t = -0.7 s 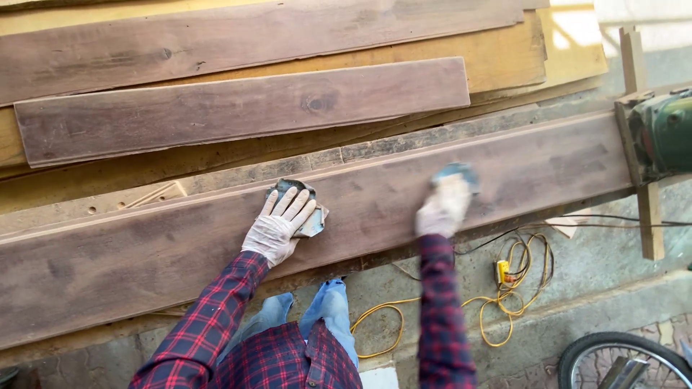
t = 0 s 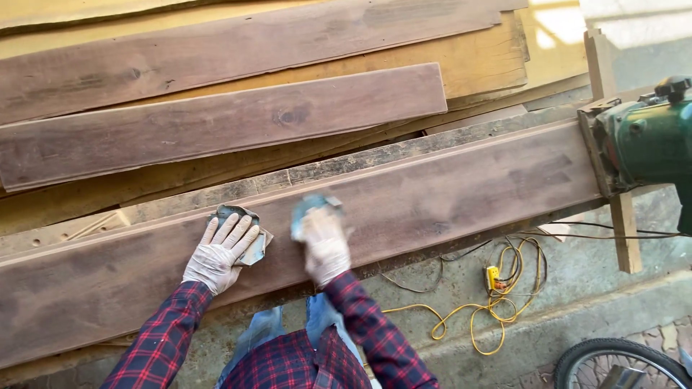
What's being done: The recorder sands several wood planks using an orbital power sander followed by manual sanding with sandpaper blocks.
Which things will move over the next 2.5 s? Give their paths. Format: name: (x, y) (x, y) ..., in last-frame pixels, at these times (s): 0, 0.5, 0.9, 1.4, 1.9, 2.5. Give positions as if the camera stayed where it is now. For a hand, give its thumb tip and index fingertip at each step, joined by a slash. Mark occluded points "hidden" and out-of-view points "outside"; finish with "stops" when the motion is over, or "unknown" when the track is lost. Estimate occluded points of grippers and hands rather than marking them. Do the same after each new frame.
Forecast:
blue sandpaper pad: (316, 216) (373, 194) (440, 188) (308, 203) (208, 229) (301, 224)
folded grey-blue sandpaper: (239, 233) (254, 226) (196, 242) (140, 256) (123, 256) (221, 231)
left hand: (241, 263)/(259, 225) (253, 258)/(269, 222) (199, 270)/(208, 236) (153, 285)/(147, 249) (134, 287)/(141, 247) (227, 263)/(239, 225)
right hand: (327, 232)/(316, 219) (363, 213)/(362, 201) (427, 193)/(422, 182) (306, 218)/(301, 207) (225, 255)/(207, 232) (307, 251)/(291, 232)

